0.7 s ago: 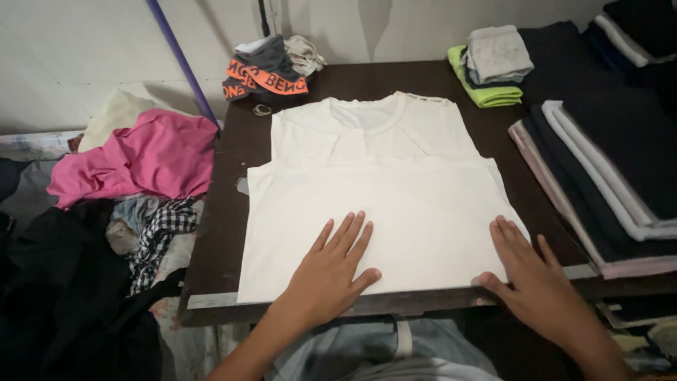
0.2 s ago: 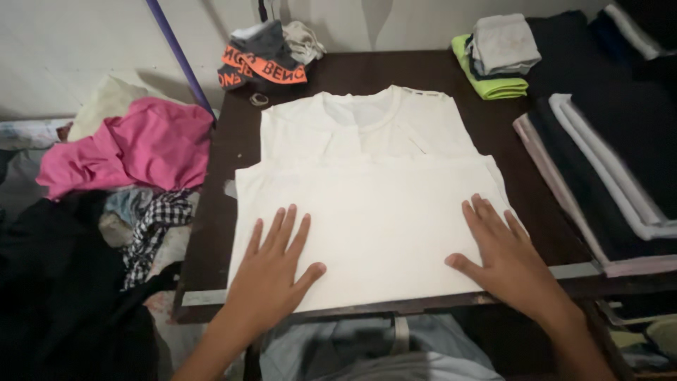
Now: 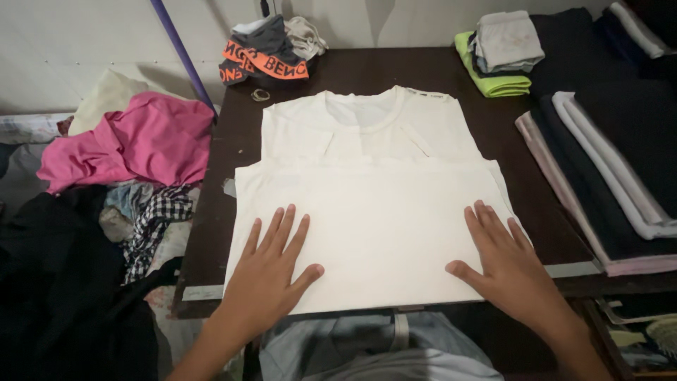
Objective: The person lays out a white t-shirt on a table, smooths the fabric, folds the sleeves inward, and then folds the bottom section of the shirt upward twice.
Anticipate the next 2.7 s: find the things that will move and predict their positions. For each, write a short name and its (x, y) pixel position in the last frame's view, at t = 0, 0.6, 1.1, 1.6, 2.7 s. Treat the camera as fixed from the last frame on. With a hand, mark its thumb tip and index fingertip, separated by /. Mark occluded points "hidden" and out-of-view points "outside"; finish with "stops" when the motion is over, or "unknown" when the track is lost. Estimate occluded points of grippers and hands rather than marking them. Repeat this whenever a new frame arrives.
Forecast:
left hand: (319, 267)/(302, 215) (256, 185)/(251, 173) (248, 175)/(244, 155) (242, 177)/(241, 166) (241, 159)/(239, 155)
right hand: (445, 264)/(470, 209) (502, 163)/(501, 168) (494, 169)/(499, 164) (502, 169)/(504, 166) (501, 167)/(502, 168)

